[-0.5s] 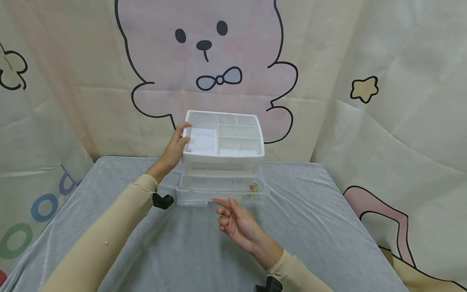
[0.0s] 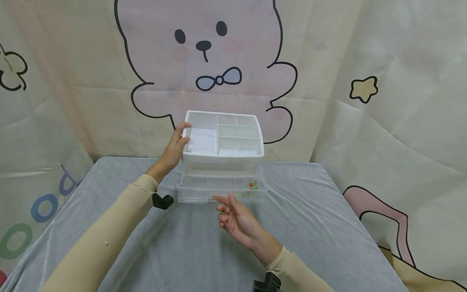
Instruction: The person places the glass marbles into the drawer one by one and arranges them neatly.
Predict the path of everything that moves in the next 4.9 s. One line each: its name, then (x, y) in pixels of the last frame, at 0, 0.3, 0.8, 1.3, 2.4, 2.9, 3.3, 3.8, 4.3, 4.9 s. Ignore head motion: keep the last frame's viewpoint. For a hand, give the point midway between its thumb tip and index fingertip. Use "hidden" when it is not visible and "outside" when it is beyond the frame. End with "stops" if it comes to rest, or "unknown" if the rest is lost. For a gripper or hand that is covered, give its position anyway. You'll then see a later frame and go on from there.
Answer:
clear plastic drawer: (221, 189) (221, 187) (221, 185) hidden (221, 179) (220, 177) (220, 174) (220, 171) stops

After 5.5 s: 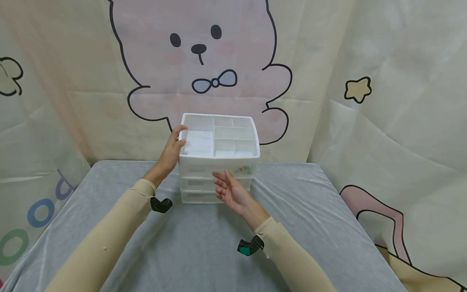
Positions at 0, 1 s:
right hand: (222, 172) (228, 180)

